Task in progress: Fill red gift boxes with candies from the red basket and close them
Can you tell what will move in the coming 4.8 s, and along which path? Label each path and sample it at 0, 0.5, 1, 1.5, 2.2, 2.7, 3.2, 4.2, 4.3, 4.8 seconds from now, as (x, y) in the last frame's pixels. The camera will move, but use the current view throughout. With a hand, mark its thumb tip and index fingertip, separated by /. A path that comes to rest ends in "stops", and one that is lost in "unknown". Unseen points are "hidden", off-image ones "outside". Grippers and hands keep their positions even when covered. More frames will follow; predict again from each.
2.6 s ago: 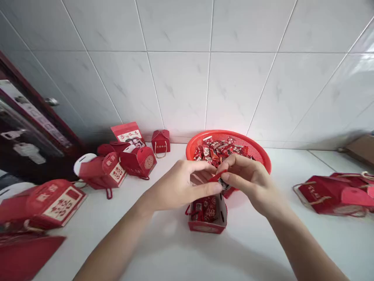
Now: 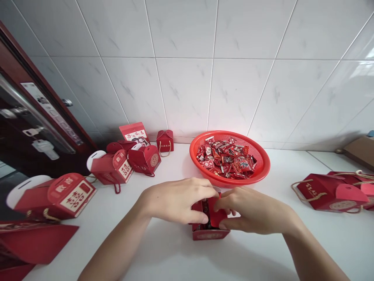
red gift box with red cord handles: (210, 221) (209, 219) (208, 217) (209, 216) (210, 217) (210, 217) (210, 217) (216, 228) stops
right hand: (225, 221)/(229, 227) (225, 249)/(230, 232) (226, 217)/(235, 223) (227, 212)/(237, 210) (224, 213)/(234, 212) (223, 215)/(233, 211) (223, 217)/(229, 208) (230, 212)/(225, 206) (230, 213)/(226, 210) (235, 215)/(238, 218)

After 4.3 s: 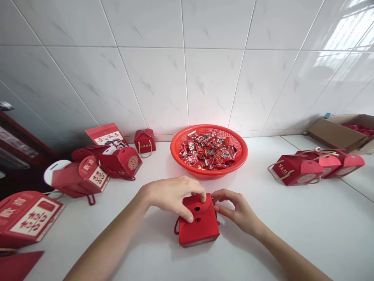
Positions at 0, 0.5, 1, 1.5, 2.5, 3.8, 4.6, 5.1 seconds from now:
red gift box with red cord handles: (199, 221) (199, 223) (199, 222) (198, 222) (212, 207) (215, 204) (268, 176) (267, 167)
left hand: (191, 224)/(200, 207) (190, 225)/(201, 209) (190, 225)/(201, 208) (191, 225)/(201, 207) (196, 217)/(195, 197) (211, 190)/(221, 172) (216, 204)/(222, 175) (213, 205)/(220, 177)
right hand: (211, 204)/(209, 202) (217, 205)/(220, 208) (215, 205)/(217, 208) (223, 210)/(221, 210) (235, 200)/(234, 195) (226, 190)/(225, 190) (278, 156)/(279, 159) (263, 160)/(267, 156)

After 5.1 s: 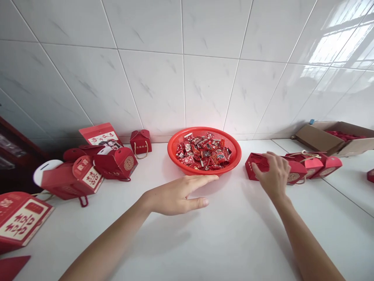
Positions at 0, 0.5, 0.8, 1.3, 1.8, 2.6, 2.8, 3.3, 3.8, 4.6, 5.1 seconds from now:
red gift box with red cord handles: (259, 167) (272, 168) stops
red gift box with white interior: (117, 164) (117, 164) (117, 164) (117, 164) (118, 166) (205, 210) (202, 213) (208, 209) (210, 209) (197, 206) (196, 206)
left hand: (210, 202)/(216, 177) (205, 202)/(213, 177) (200, 191)/(210, 172) (130, 144)/(132, 147) (105, 164)/(113, 163) (184, 201)/(190, 209) (190, 198)/(187, 206) (193, 213)/(188, 206) (213, 235)/(207, 190) (195, 227)/(198, 187) (197, 232)/(201, 199)
right hand: (255, 161)/(259, 158) (246, 174)/(246, 170) (250, 174)/(251, 173) (227, 184)/(239, 191) (220, 190)/(234, 196) (208, 192)/(207, 202) (206, 205)/(201, 212) (219, 207)/(213, 200) (227, 199)/(215, 196) (215, 197)/(202, 189) (224, 150)/(224, 153)

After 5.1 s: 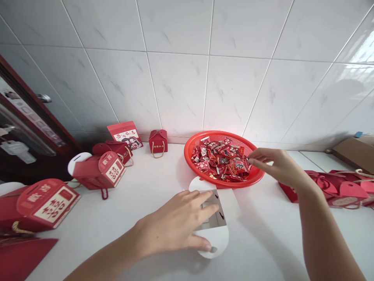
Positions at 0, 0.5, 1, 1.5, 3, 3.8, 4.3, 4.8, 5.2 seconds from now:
bunch of red and white wrapped candies: hidden hidden hidden hidden (205, 143) (211, 151) (211, 150) (209, 152) (206, 148)
left hand: (213, 253)/(219, 213) (213, 214)/(220, 208) (207, 172)/(210, 174) (207, 151)/(209, 142) (208, 143)/(206, 143) (211, 151)/(214, 149) (216, 155)/(213, 158) (210, 150)/(214, 149) (210, 151)/(210, 143)
right hand: (248, 160)/(246, 163) (227, 153)/(233, 152) (228, 159)/(230, 154) (224, 151)/(225, 152) (232, 143)/(233, 144) (222, 148)/(221, 153) (220, 150)/(221, 147) (219, 153)/(218, 147) (224, 148)/(225, 147)

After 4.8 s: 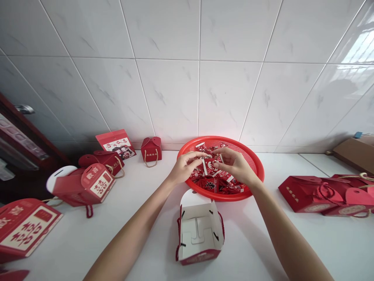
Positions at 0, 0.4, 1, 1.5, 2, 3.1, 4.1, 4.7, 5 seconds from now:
bunch of red and white wrapped candies: (203, 162) (199, 157) (197, 158) (195, 147) (194, 147) (196, 153) stops
bunch of red candy packets: hidden hidden hidden hidden (229, 164) (250, 149) (228, 160) (225, 153) (225, 160)
left hand: (203, 159)/(209, 157) (204, 160)/(204, 151) (202, 158)/(196, 143) (193, 149)/(187, 141) (193, 149)/(187, 141) (200, 157)/(196, 147) (201, 159)/(198, 149) stops
right hand: (213, 163)/(213, 155) (218, 156)/(221, 156) (236, 173)/(222, 169) (215, 181)/(210, 176) (227, 171)/(227, 169) (244, 142)/(244, 145) (221, 164)/(221, 159) (219, 151)/(224, 154) (225, 167)/(225, 166)

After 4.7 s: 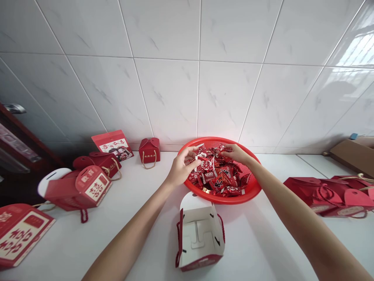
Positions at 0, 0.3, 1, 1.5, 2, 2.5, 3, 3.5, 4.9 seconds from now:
bunch of red and white wrapped candies: (195, 156) (196, 156) (193, 157) (200, 162) (198, 165) (201, 167) (201, 169) (202, 170) (181, 221)
bunch of red candy packets: (225, 155) (225, 161) (239, 152) (244, 172) (237, 175) (242, 175) (243, 176) (243, 176) (222, 238)
left hand: (201, 161)/(198, 150) (201, 162)/(198, 151) (200, 159)/(196, 149) (208, 166)/(204, 152) (210, 170)/(206, 154) (213, 172)/(211, 163) (215, 174)/(210, 169) (214, 169)/(212, 166) (199, 218)/(200, 230)
right hand: (219, 153)/(224, 155) (225, 168)/(225, 167) (230, 147)/(229, 144) (228, 169)/(234, 172) (221, 176)/(229, 179) (227, 177)/(235, 180) (228, 173)/(235, 177) (228, 171)/(235, 178) (233, 236)/(221, 249)

